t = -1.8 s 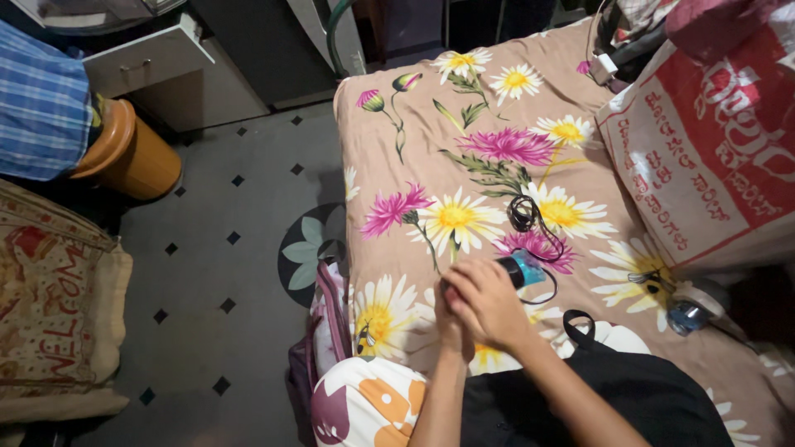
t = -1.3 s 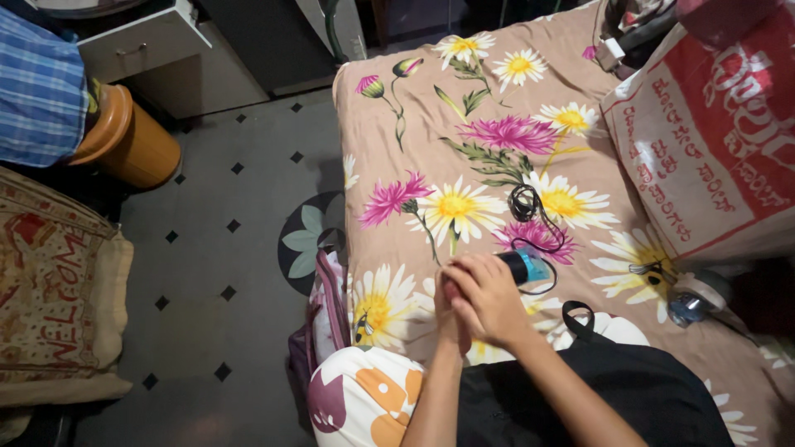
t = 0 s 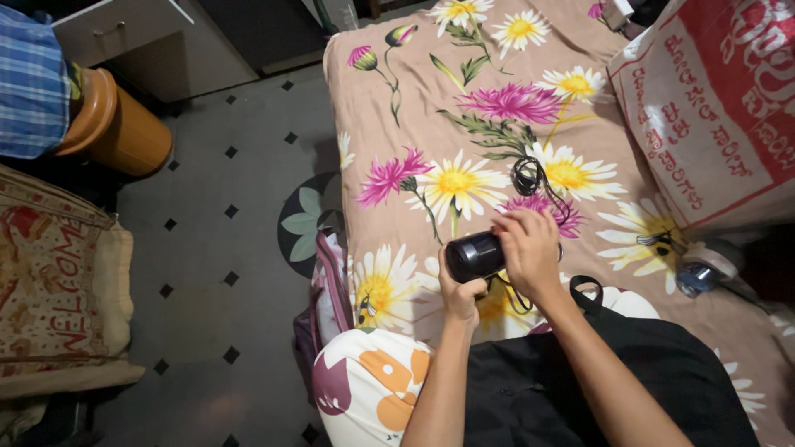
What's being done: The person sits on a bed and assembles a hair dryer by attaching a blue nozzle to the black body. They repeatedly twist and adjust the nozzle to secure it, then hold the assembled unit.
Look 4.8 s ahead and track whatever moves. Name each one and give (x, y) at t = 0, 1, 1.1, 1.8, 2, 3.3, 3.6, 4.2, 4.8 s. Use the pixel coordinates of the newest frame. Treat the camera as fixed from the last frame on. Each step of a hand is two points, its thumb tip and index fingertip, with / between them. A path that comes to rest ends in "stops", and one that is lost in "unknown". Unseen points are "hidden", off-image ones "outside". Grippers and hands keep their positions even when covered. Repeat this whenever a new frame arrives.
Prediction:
small dark red cloth: hidden hidden hidden hidden hidden (502, 246) (465, 267) (476, 260) (502, 239)
right hand: (503, 235)/(498, 220) (514, 236)/(498, 221) (489, 256)/(473, 233) (494, 266)/(491, 234) (494, 238)/(487, 228) (504, 265)/(506, 222) (474, 290)/(467, 250) (474, 278)/(480, 240) (496, 255)/(504, 218)

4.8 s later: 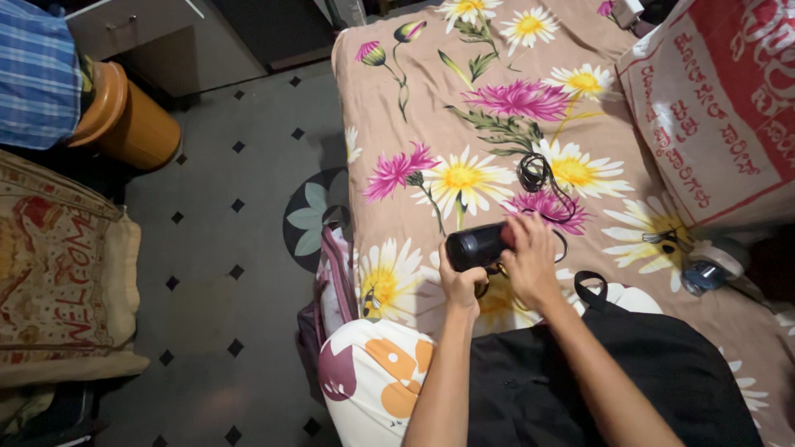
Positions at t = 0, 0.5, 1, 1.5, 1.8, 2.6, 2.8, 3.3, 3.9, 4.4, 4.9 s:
black hair dryer with blue nozzle: (489, 243) (485, 243) (490, 242) (492, 246) (492, 249) (509, 245) (487, 248) (492, 250) (494, 253) (488, 246) (486, 247)
left hand: (483, 273)/(464, 239) (479, 274)/(459, 239) (479, 274)/(460, 240) (480, 279)/(461, 242) (484, 278)/(466, 244) (466, 260)/(462, 238) (480, 278)/(459, 238) (478, 280)/(463, 243) (479, 285)/(465, 241) (470, 269)/(452, 238) (471, 283)/(458, 244)
right hand: (502, 252)/(511, 216) (496, 253)/(497, 228) (515, 241)/(511, 210) (517, 247)/(504, 216) (505, 238)/(503, 215) (460, 259)/(453, 239) (482, 262)/(475, 234) (503, 254)/(503, 226) (507, 232)/(498, 223) (458, 243)/(450, 227) (470, 240)/(465, 225)

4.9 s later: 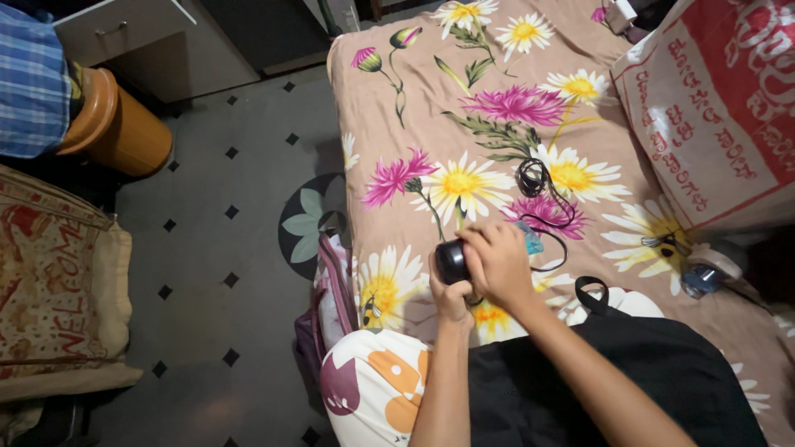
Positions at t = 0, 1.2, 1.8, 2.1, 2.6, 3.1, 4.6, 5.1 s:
left hand: (467, 289)/(453, 250) (466, 285)/(445, 246) (470, 285)/(450, 247) (465, 278)/(443, 245) (480, 283)/(460, 247) (475, 279)/(452, 246) (477, 272)/(458, 245) (474, 262)/(459, 243)
right hand: (466, 247)/(461, 232) (472, 245)/(468, 220) (491, 235)/(484, 218) (470, 282)/(467, 245) (485, 283)/(485, 245) (478, 280)/(473, 248) (477, 263)/(467, 240) (471, 278)/(471, 243)

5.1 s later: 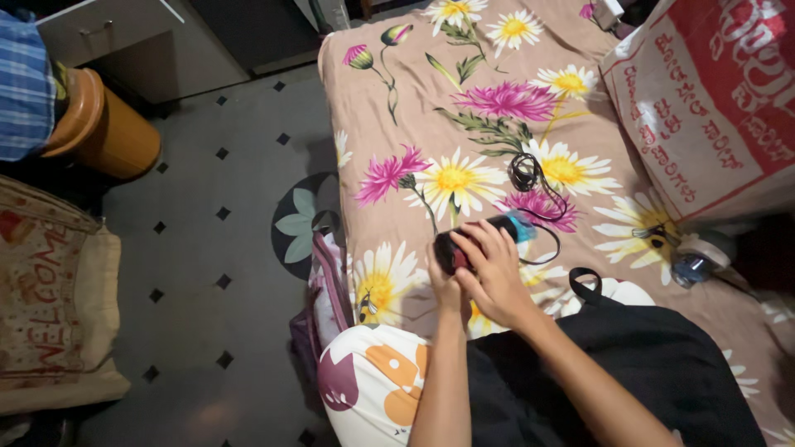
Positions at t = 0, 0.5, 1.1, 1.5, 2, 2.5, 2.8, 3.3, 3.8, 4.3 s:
small dark red cloth: (461, 258) (460, 268) (471, 268) (447, 250) (464, 238) hidden hidden hidden hidden hidden
left hand: (466, 256)/(451, 238) (467, 266)/(444, 238) (474, 281)/(453, 241) (466, 266)/(452, 240) (468, 279)/(450, 242) (470, 279)/(453, 240) (469, 281)/(451, 242) (470, 280)/(455, 242) (459, 262)/(447, 242) (450, 257)/(447, 244)
right hand: (464, 271)/(463, 236) (463, 279)/(460, 245) (477, 276)/(474, 241) (456, 259)/(452, 234) (470, 244)/(471, 222) (476, 246)/(474, 220) (493, 244)/(485, 220) (475, 252)/(469, 231) (456, 262)/(452, 237) (452, 265)/(451, 236)

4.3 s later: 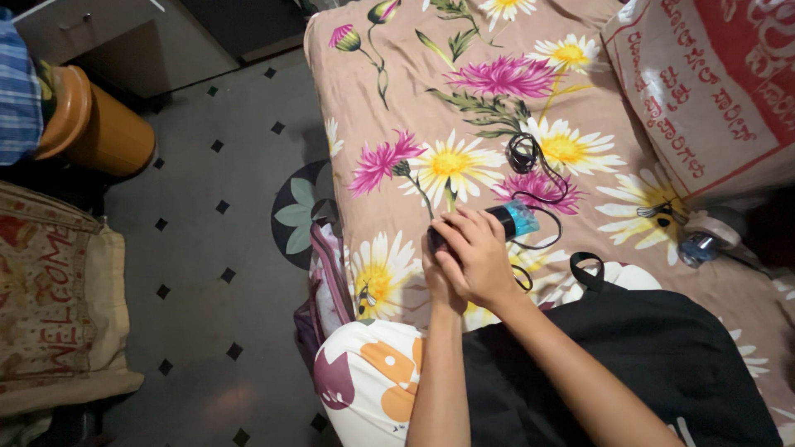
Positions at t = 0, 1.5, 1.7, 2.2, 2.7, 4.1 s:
small dark red cloth: hidden (496, 217) hidden hidden hidden (483, 233)
left hand: (445, 242)/(442, 229) (463, 265)/(443, 228) (445, 248)/(438, 229) (468, 270)/(451, 231) (461, 266)/(437, 228) (466, 261)/(446, 224)
right hand: (446, 253)/(443, 223) (498, 211)/(489, 192) (444, 246)/(438, 221) (464, 217)/(461, 219) (476, 210)/(477, 184) (483, 245)/(481, 218)

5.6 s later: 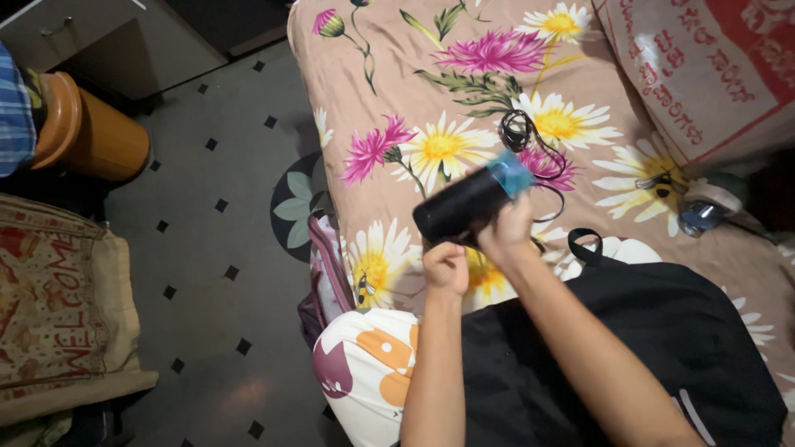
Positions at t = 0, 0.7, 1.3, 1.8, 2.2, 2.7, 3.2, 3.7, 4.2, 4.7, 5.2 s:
black hair dryer with blue nozzle: (471, 200) (464, 188) (461, 220) (455, 223) (465, 222) (454, 226) (452, 228) (458, 241) (472, 218) (452, 223) (460, 220)
small dark red cloth: (482, 226) (476, 218) (469, 211) (463, 231) (477, 238) (468, 225) (464, 212) (478, 216) (492, 219) (458, 223) hidden
left hand: (458, 249)/(442, 203) (480, 231)/(439, 205) (472, 227)/(452, 216) (469, 225)/(444, 212) (479, 226)/(455, 210) (471, 234)/(468, 218) (460, 237)/(453, 216) (462, 241)/(462, 217) (486, 236)/(457, 216) (477, 226)/(448, 217) (486, 230)/(458, 216)
right hand: (526, 170)/(482, 167) (452, 196)/(474, 156) (452, 219)/(461, 187) (470, 235)/(463, 206) (493, 246)/(485, 220) (479, 240)/(473, 213) (464, 262)/(460, 217) (474, 206)/(504, 223) (502, 187)/(489, 177) (476, 211)/(456, 198) (466, 208)/(470, 187)

